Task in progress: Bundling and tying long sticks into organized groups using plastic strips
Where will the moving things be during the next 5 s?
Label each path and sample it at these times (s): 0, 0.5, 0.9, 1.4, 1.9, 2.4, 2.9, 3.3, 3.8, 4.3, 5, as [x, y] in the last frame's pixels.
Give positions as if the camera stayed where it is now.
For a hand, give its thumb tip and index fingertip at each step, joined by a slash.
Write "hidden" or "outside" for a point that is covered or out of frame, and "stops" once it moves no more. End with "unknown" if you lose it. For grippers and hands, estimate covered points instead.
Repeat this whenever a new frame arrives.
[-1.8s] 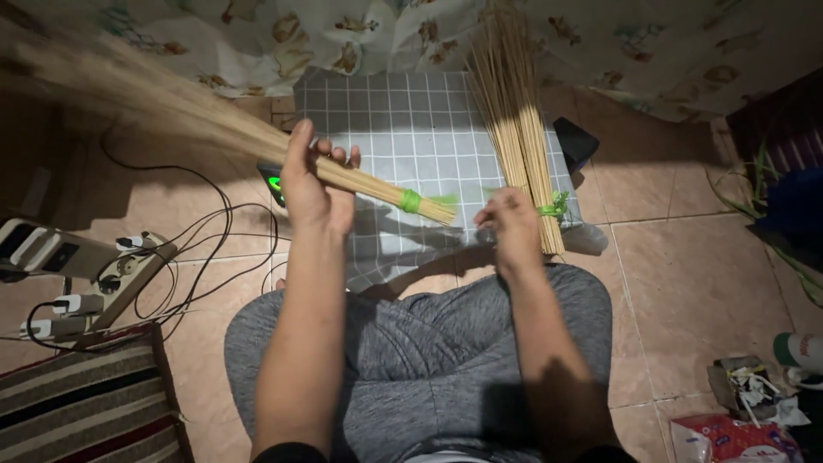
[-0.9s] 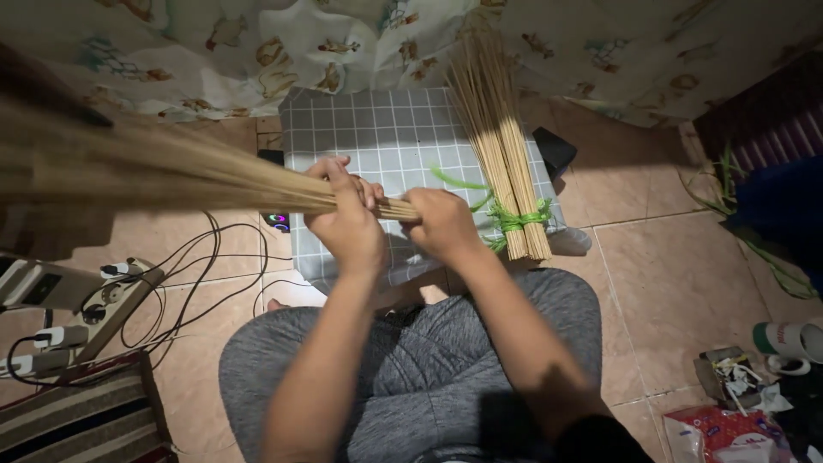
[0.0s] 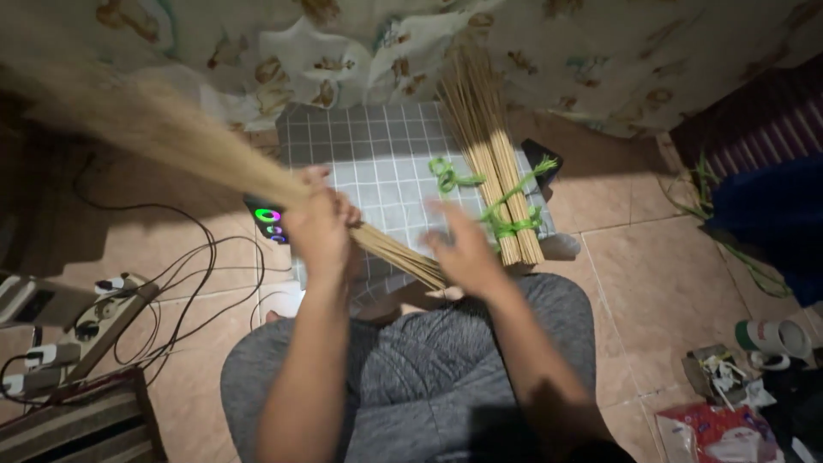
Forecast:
bundle of long thin sticks: [244, 167] [375, 199] [358, 211] [354, 206] [354, 199] [354, 184] [350, 181] [323, 143] stops
bundle of long thin sticks: [499, 154] [499, 154] [499, 154] [499, 154] [499, 154] [499, 154] [510, 153] [532, 136] [322, 135] [297, 148] [305, 146]
green plastic strip: [529, 223] [529, 223] [529, 223] [529, 223] [529, 223] [535, 222] [541, 222] [548, 221] [453, 282] [404, 277] [430, 277]
left hand: [314, 173]/[327, 170] [392, 204]/[353, 193] [363, 205]/[326, 182] [347, 205]/[323, 191] [339, 201]/[321, 185] [405, 215]/[372, 177] [423, 248]/[409, 205] [415, 229]/[415, 209] [420, 204]/[416, 177] [373, 182]/[368, 171] [377, 178]/[379, 162]
right hand: [414, 241]/[428, 208] [393, 264]/[391, 271] [394, 250]/[382, 252] [386, 262]/[376, 261] [380, 282]/[382, 253] [505, 219]/[508, 219] [515, 215]/[536, 199] [549, 220]/[568, 198] [420, 283]/[438, 245] [420, 274]/[406, 254] [488, 235]/[474, 216]

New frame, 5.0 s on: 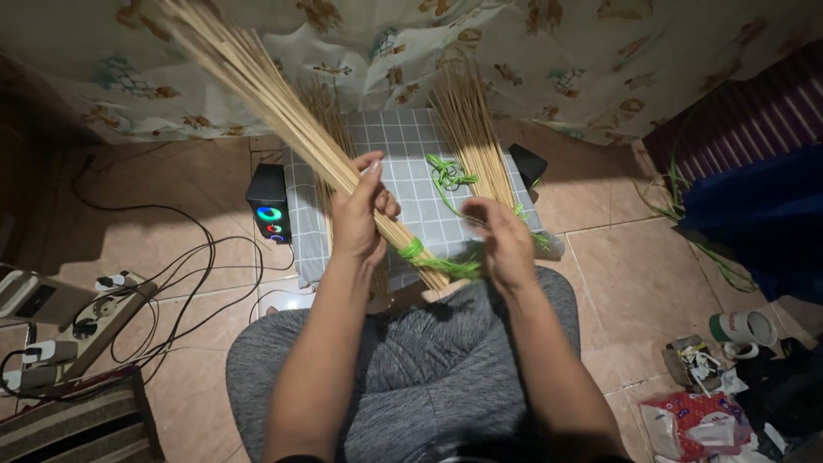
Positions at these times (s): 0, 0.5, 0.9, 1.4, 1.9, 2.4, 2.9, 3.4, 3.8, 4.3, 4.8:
bundle of long thin sticks: [309, 139] [251, 118] [257, 127] [286, 125] [249, 131] [227, 134] [192, 186] [234, 178] [216, 181] [385, 179] [370, 191]
green plastic strip: [424, 258] [401, 225] [399, 229] [389, 249] [398, 228] [374, 224] [379, 182] [409, 205] [441, 177] [461, 186] [461, 186]
left hand: [377, 166]/[378, 153] [352, 161]/[329, 150] [353, 157]/[326, 156] [361, 166]/[332, 154] [348, 157]/[341, 146] [286, 150]/[286, 152] [247, 148]/[251, 145] [317, 154]/[326, 150] [264, 155]/[274, 159] [413, 188]/[387, 185] [371, 237]/[356, 204]

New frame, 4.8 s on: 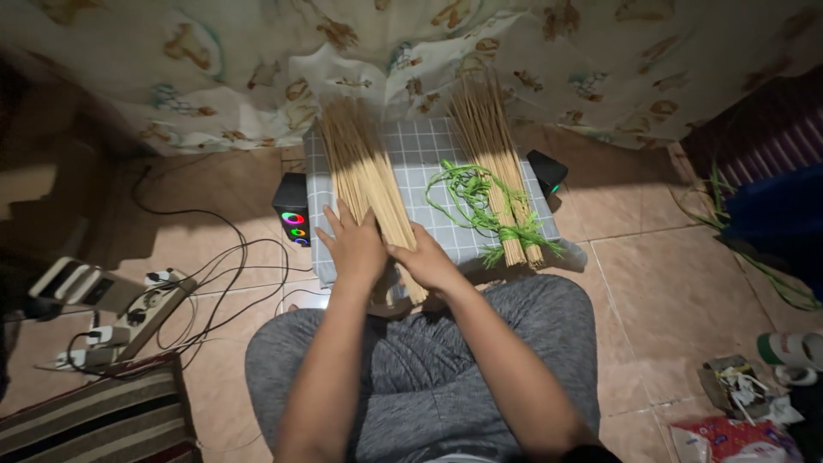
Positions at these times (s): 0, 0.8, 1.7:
left hand: [384, 243]/[370, 212] [364, 216]/[356, 201] [401, 217]/[383, 197]
right hand: [388, 248]/[400, 228] [387, 248]/[398, 225] [424, 249]/[427, 236]

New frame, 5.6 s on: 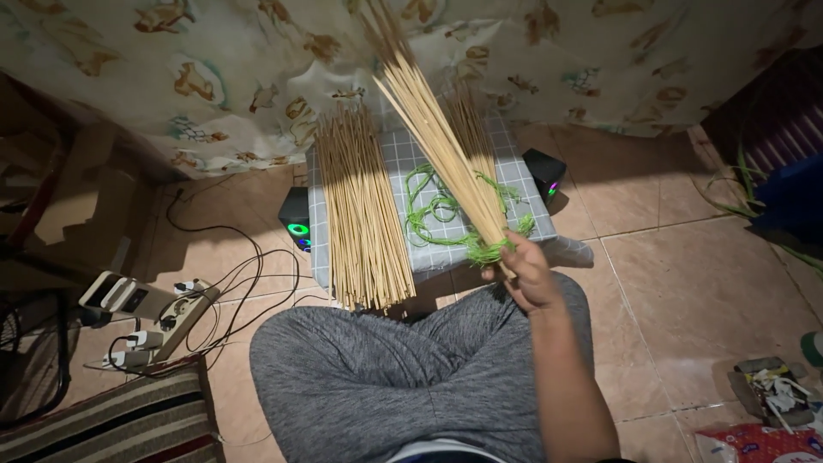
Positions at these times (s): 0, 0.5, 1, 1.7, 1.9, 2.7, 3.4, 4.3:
bundle of long thin sticks: [440, 148] [431, 149] [424, 148] [231, 138] [252, 143] [196, 166] [169, 223] [210, 265]
green plastic strip: [490, 251] [482, 254] [467, 260] [406, 243] [407, 253] [400, 231] [377, 202] [418, 213]
right hand: [501, 244]/[488, 229] [492, 249]/[479, 234] [468, 267]/[460, 246] [439, 261]/[451, 243] [414, 267]/[425, 215] [418, 288]/[415, 287] [529, 219]/[530, 231] [406, 204]/[420, 204]

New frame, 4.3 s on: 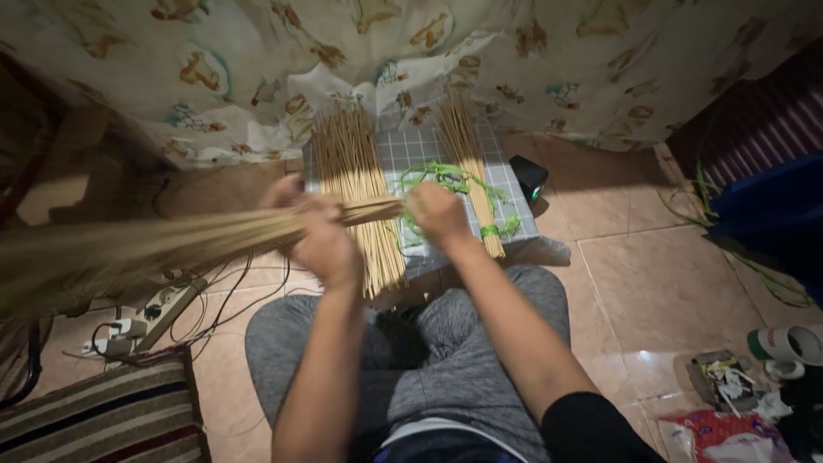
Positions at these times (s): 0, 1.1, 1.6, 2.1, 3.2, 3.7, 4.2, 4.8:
bundle of long thin sticks: [219, 237] [363, 196] [357, 197] [358, 199] [358, 180] [358, 180] hidden hidden
bundle of long thin sticks: [472, 171] [472, 171] [472, 171] [472, 171] [475, 162] [506, 152] [399, 113] [292, 139]
green plastic strip: [414, 206] [443, 188] [443, 188] [443, 188] [443, 188] [443, 188] hidden hidden
green plastic strip: [491, 231] [491, 231] [491, 231] [491, 231] hidden hidden [502, 231] [393, 249]
left hand: [292, 182]/[287, 173] [372, 208]/[365, 220] [360, 210]/[349, 211] [351, 218]/[326, 198] [372, 217]/[345, 208] [379, 205]/[349, 181] [405, 202]/[393, 176] [359, 172]/[362, 151]
right hand: [405, 195]/[418, 197] [385, 254]/[383, 254] [370, 247]/[391, 234] [384, 244]/[393, 230] [490, 225]/[508, 209] [535, 225]/[547, 187] [465, 240]/[477, 205] [404, 228]/[387, 200]

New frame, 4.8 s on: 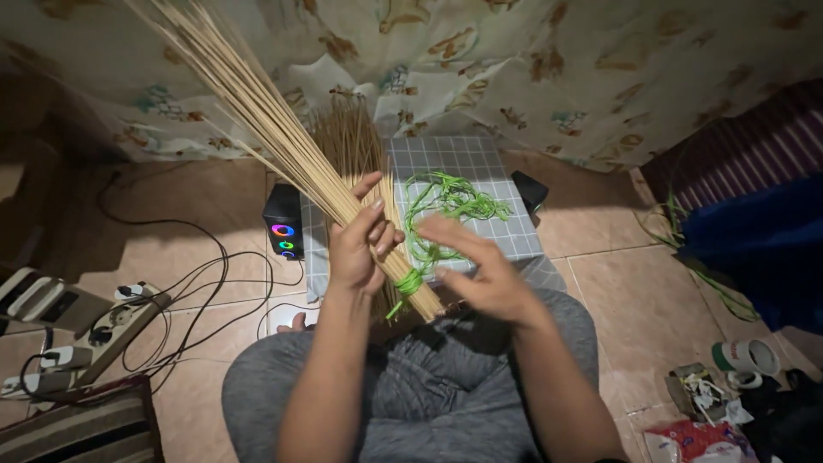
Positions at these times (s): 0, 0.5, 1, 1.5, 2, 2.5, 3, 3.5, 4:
bundle of long thin sticks: [302, 161] [326, 158] [302, 151] [259, 191] [241, 220] [212, 223] [249, 213] [248, 227] [287, 172]
green plastic strip: [408, 286] [418, 275] [405, 272] [404, 263] [418, 214] [375, 235] [411, 247] [483, 192] [484, 199]
left hand: [377, 201]/[376, 174] [382, 198]/[378, 172] [385, 194]/[379, 177] [340, 196]/[334, 194] [312, 188]/[311, 194] [234, 195]/[244, 200] [322, 200]/[342, 220] [226, 214]/[262, 232] [360, 201]/[365, 213]
right hand: [434, 271]/[416, 238] [403, 294]/[409, 249] [426, 270]/[424, 260] [424, 295]/[423, 289] [535, 237]/[527, 240] [605, 215]/[603, 209] [395, 263]/[403, 224] [476, 197]/[483, 187] [395, 297]/[394, 244]

